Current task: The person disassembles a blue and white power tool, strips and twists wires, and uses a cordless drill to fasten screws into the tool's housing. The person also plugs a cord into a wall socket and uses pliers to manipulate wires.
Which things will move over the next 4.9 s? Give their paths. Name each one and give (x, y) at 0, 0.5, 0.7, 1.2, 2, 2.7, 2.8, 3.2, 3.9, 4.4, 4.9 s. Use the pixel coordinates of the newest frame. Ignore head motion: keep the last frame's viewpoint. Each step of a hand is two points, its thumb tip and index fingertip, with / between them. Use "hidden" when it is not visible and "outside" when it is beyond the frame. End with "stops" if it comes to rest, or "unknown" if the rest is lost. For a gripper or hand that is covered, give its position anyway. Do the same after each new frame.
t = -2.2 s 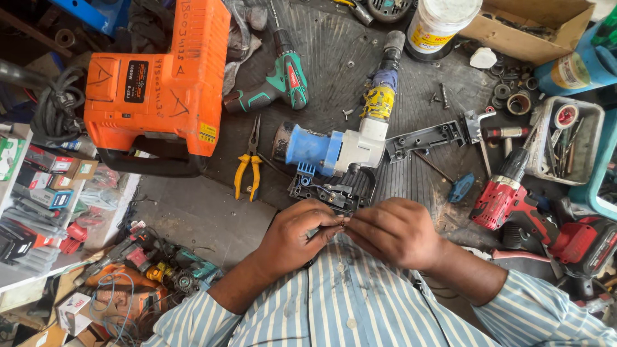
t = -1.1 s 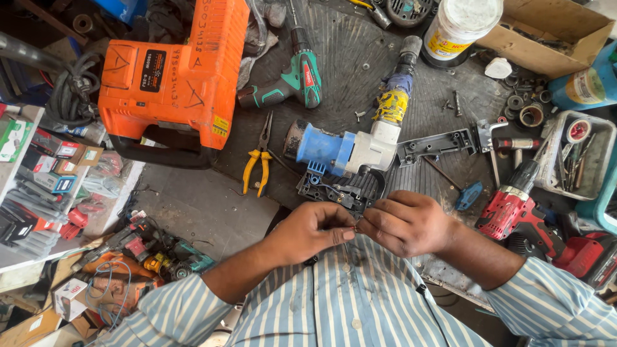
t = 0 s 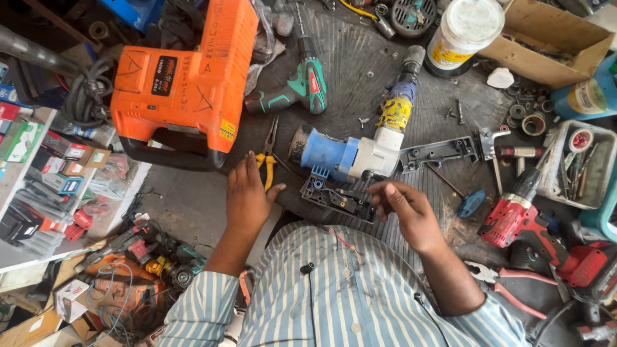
yellow-handled long-nose pliers: (265, 159) (385, 220) (420, 211) (423, 244) (413, 220) (412, 224) (412, 225) (410, 232) (412, 235) (401, 241) (437, 212)
cable with red and black wire ends: (339, 239) (339, 239) (339, 239) (381, 211) (403, 201) (407, 209) (407, 210) (405, 216) (407, 219) (401, 234) (385, 228)
left hand: (280, 184)/(252, 152) (323, 255)/(328, 198) (343, 267)/(352, 229) (380, 212)/(384, 210) (401, 206)/(396, 199) (403, 219)/(398, 211) (403, 220)/(398, 212) (401, 227)/(398, 218) (410, 237)/(403, 215) (408, 243)/(399, 232) (390, 241)/(388, 231)
right hand: (388, 190)/(371, 193) (402, 240)/(380, 184) (403, 214)/(392, 194) (407, 250)/(402, 246) (395, 232)/(398, 228) (397, 230)/(401, 221) (397, 231)/(402, 222) (385, 236)/(404, 220) (390, 237)/(397, 229) (381, 248)/(386, 233) (416, 222)/(435, 210)

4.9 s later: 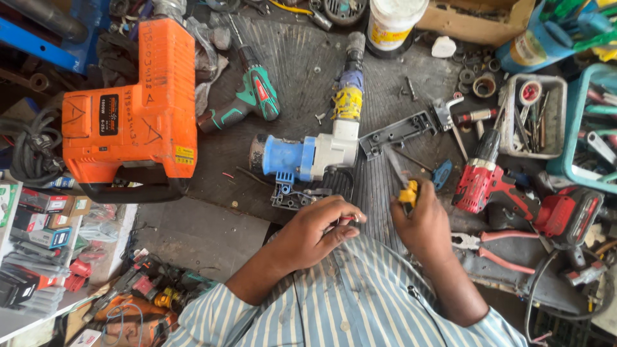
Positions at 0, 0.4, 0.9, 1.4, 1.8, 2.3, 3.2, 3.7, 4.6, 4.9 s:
yellow-handled long-nose pliers: (408, 190) (383, 180) (383, 180) (383, 180) (383, 180) (383, 180) (383, 180) (383, 180) (399, 196) (396, 194)
cable with red and black wire ends: (347, 219) (348, 212) (346, 213) (348, 216) (325, 200) (304, 217) (294, 235) (339, 227) (345, 267) (348, 269)
left hand: (357, 231)/(356, 221) (345, 218)/(347, 213) (342, 219)/(344, 212) (345, 225)/(342, 214) (303, 212)/(318, 192) (289, 205)/(301, 199) (294, 232)/(279, 227) (340, 203)/(328, 200) (405, 208)/(402, 177) (409, 214)/(404, 188)
right hand: (390, 204)/(406, 189) (366, 217)/(382, 195) (347, 216)/(355, 206) (348, 218)/(352, 209) (332, 206)/(335, 196) (323, 225)/(325, 211) (300, 246)/(298, 241) (344, 222)/(340, 220) (346, 253)/(344, 250) (348, 257)/(346, 253)

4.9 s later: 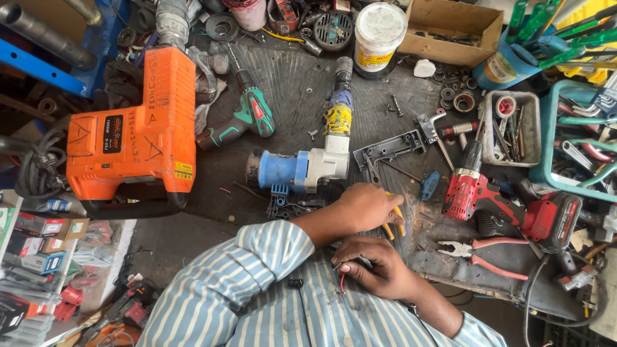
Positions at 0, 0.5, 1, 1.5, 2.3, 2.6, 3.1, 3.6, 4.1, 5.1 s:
yellow-handled long-nose pliers: (389, 207) (320, 153) (177, 230) (265, 243) (266, 239) (262, 236) (226, 173) (226, 173) (226, 173) (260, 224)
cable with red and black wire ends: (342, 280) (343, 261) (310, 243) (300, 258) (286, 235) (285, 229) (278, 221) (254, 220) (287, 229) (295, 228)
left hand: (402, 226)/(396, 201) (325, 190)/(315, 134) (210, 230)/(205, 202) (266, 252)/(247, 210) (280, 249)/(274, 236) (272, 234)/(268, 232) (251, 209)/(241, 194) (245, 235)/(265, 236) (262, 222)/(262, 216) (275, 228)/(260, 201)
right hand: (342, 267)/(340, 263) (346, 247)/(341, 248) (310, 228)/(307, 228) (295, 245)/(288, 239) (268, 259)/(284, 234) (275, 233)/(293, 228) (269, 232)/(269, 220) (268, 242)/(276, 203) (299, 221)/(294, 221) (304, 233)/(303, 232)

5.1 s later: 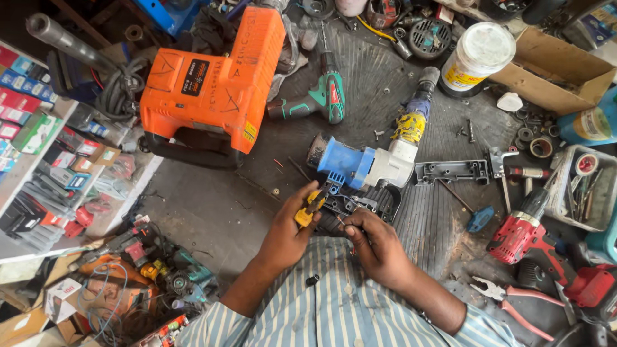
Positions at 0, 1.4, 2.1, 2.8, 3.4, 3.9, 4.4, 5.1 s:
yellow-handled long-nose pliers: (310, 207) (286, 210) (292, 146) stops
cable with red and black wire ends: (340, 222) (326, 216) (358, 205) (342, 207) (338, 202) (340, 206) (353, 214) (357, 215)
left hand: (319, 215)/(313, 185) (310, 217)/(311, 212) (343, 228)/(344, 211) (328, 210)/(337, 203) (329, 201)/(329, 199) (331, 202)/(337, 205) (346, 216)/(344, 210) (349, 223)/(348, 214)
right hand: (348, 230)/(347, 228) (317, 214)/(336, 215) (364, 212)/(358, 197) (361, 220)/(368, 210) (371, 230)/(368, 214) (368, 232)/(365, 214) (362, 225)/(366, 213) (365, 225)/(366, 216)

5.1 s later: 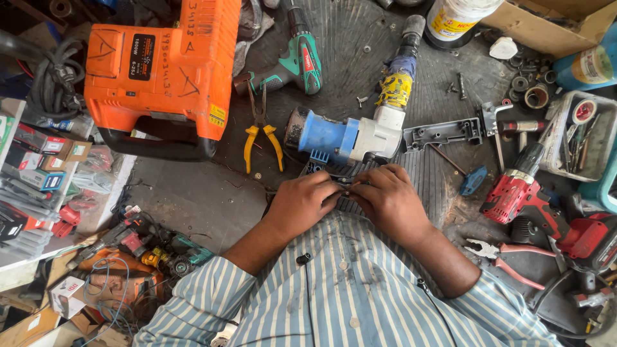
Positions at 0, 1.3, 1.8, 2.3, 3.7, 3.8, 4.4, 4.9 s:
green and black cordless drill: (303, 63) (303, 63) (304, 36) hidden (427, 204) stops
right hand: (354, 200)/(355, 190) (356, 185)/(354, 175) (276, 92)/(242, 67) unknown

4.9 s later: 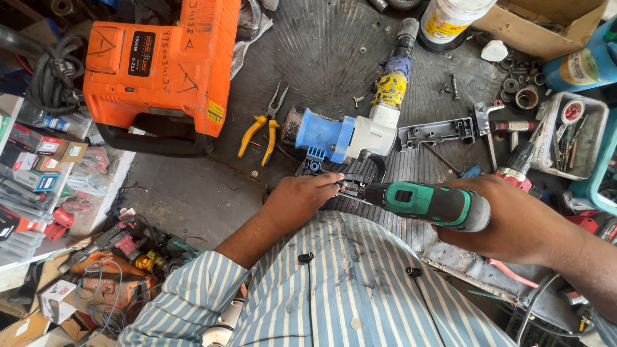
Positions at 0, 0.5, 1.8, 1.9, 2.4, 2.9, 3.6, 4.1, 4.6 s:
green and black cordless drill: (424, 202) (406, 202) (386, 203) (384, 203) (387, 213) (387, 207) (389, 198) (431, 136) (335, 85)
left hand: (330, 195)/(334, 190) (329, 192)/(333, 187) (330, 194)/(335, 191) (331, 194)/(335, 191) (333, 193)/(332, 192) (332, 193)/(332, 191) (333, 188)/(332, 187) (331, 193)/(331, 175) (300, 192)/(297, 182)
right hand: (438, 239)/(433, 209) (424, 233)/(416, 200) (403, 219)/(387, 194) (404, 216)/(388, 195) (405, 220)/(379, 194) (411, 218)/(387, 196) (414, 213)/(395, 195) (456, 162)/(417, 121) (356, 102)/(336, 70)

